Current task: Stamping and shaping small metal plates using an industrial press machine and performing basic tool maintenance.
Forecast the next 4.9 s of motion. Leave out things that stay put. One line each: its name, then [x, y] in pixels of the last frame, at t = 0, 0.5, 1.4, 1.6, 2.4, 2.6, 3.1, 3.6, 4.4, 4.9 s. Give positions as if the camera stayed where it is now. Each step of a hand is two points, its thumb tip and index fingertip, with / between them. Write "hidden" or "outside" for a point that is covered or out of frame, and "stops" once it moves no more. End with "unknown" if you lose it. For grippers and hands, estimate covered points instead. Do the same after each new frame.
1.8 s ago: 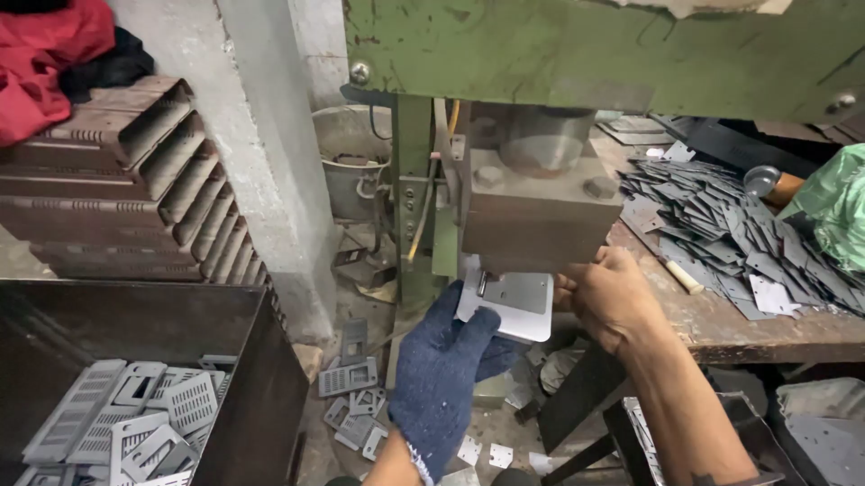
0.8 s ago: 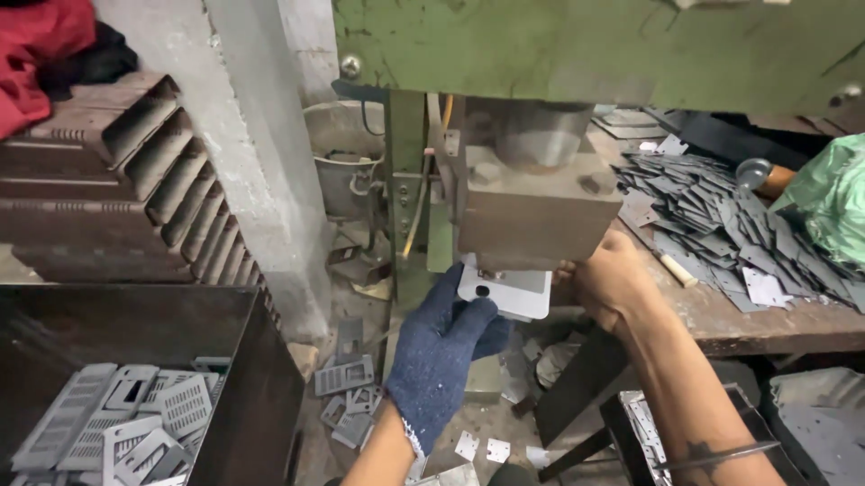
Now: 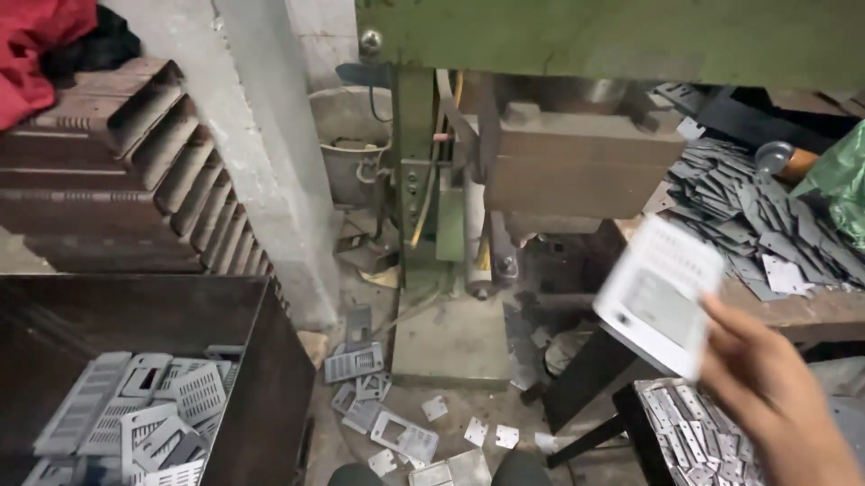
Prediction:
gray vented metal panel: hidden hidden [179, 352] [369, 320] [457, 361] [463, 384] [437, 385] [486, 348] [483, 346] [438, 305]
small metal hinge: hidden hidden hidden [726, 447] [589, 370] [514, 396] [518, 382] [532, 373] [507, 384] [473, 332]

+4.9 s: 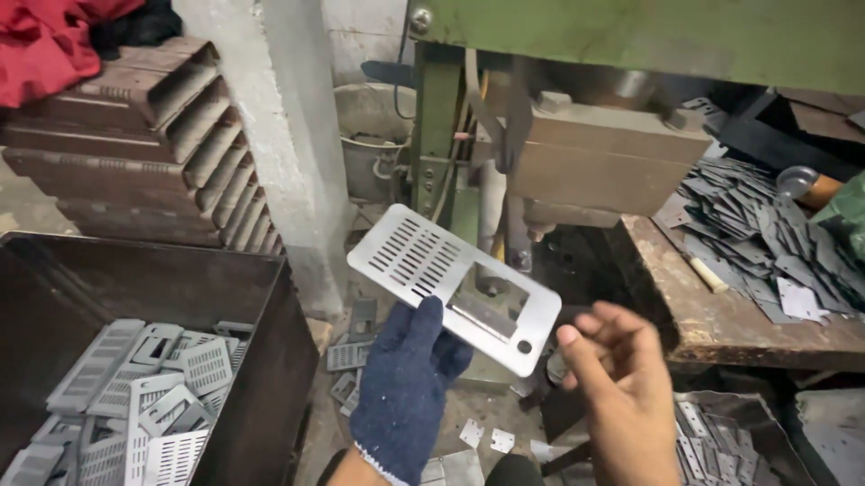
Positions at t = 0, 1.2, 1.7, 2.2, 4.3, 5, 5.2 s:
gray vented metal panel: [451, 286] hidden [66, 453] [121, 428] [330, 306] [487, 239] [487, 237]
small metal hinge: [482, 315] hidden [147, 451] [173, 427] [379, 325] [523, 253] [524, 251]

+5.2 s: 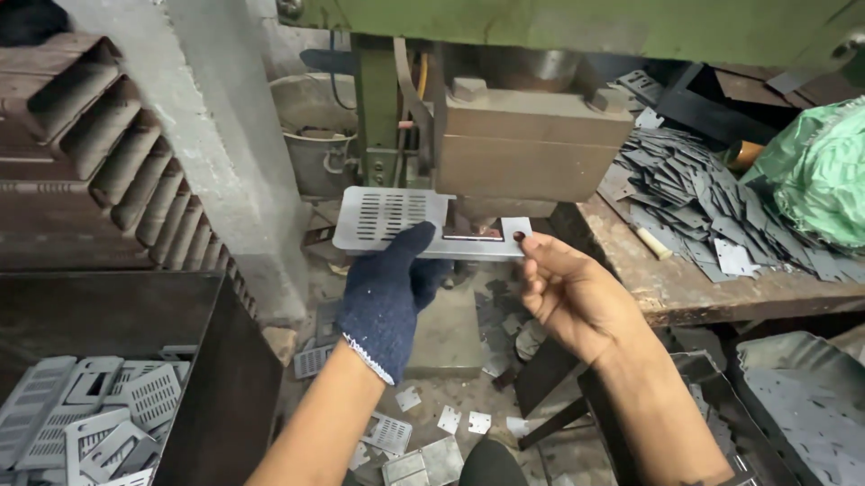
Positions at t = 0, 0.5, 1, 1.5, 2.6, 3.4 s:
gray vented metal panel: [435, 224] [427, 227] [428, 233] [451, 240] [408, 221] [365, 230]
small metal hinge: [473, 235] [482, 238] [492, 240] [501, 243] [443, 234] [397, 241]
left hand: [426, 231]/[424, 237] [425, 231]/[428, 236] [368, 244]/[382, 239] [397, 236]/[402, 241] [337, 228]/[341, 222] [351, 256]/[364, 241]
right hand: [535, 244]/[530, 243] [534, 247]/[534, 246] [535, 251]/[535, 249] [561, 247]/[558, 249] [512, 246]/[506, 244] [572, 271]/[549, 275]

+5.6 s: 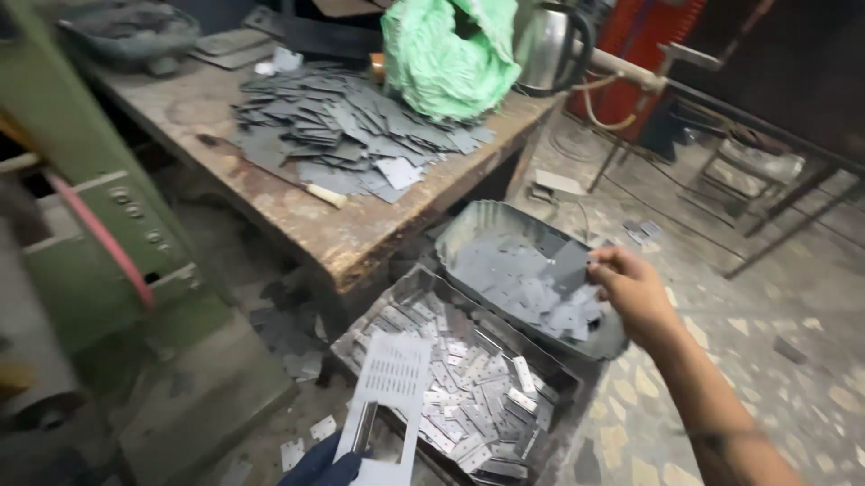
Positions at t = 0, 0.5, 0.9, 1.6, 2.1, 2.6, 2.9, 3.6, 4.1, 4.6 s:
gray vented metal panel: hidden [146, 458] outside outside outside outside outside outside outside outside
small notched gray metal plate: [572, 263] [175, 463] outside outside outside outside outside outside outside outside
right hand: [593, 274]/[588, 263] [214, 458]/[209, 468] outside outside/[31, 438] outside outside outside outside outside outside

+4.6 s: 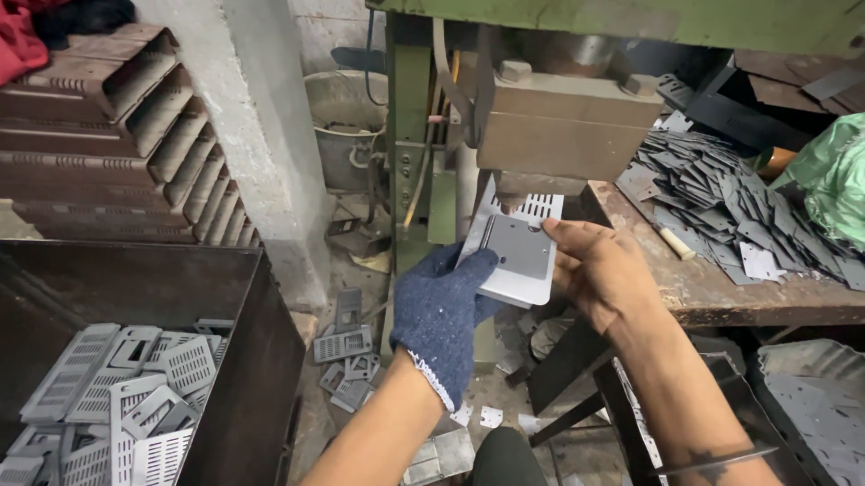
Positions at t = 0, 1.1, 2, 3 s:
gray vented metal panel: [511, 243] [516, 236] [515, 233] [520, 223]
small metal hinge: [487, 235] [494, 228] [493, 227] [495, 218]
small notched gray metal plate: [519, 247] [525, 239] [524, 236] [528, 225]
left hand: [486, 256]/[488, 245] [492, 252]/[500, 250] [493, 250]/[499, 248] [492, 266]/[477, 225]
right hand: [555, 224]/[546, 228] [555, 213]/[548, 219] [556, 213]/[547, 218] [557, 202]/[553, 207]

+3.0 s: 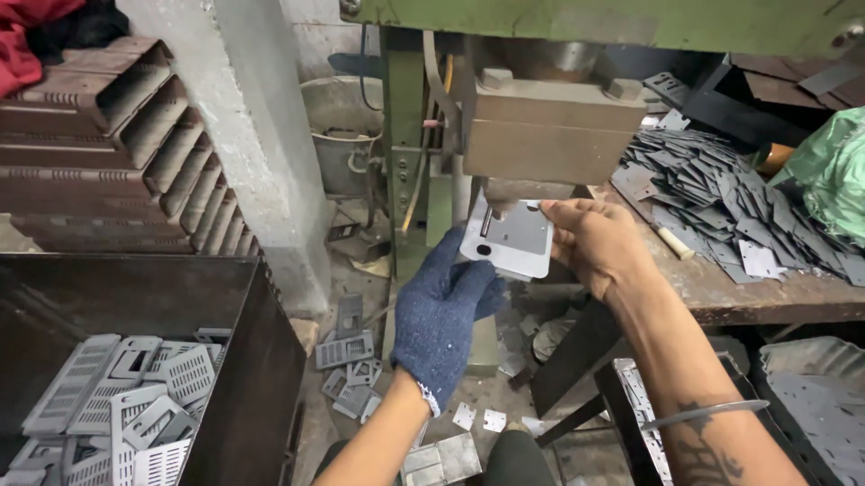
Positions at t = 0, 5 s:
right hand: [549, 205]/[545, 209] [626, 427]/[612, 419]

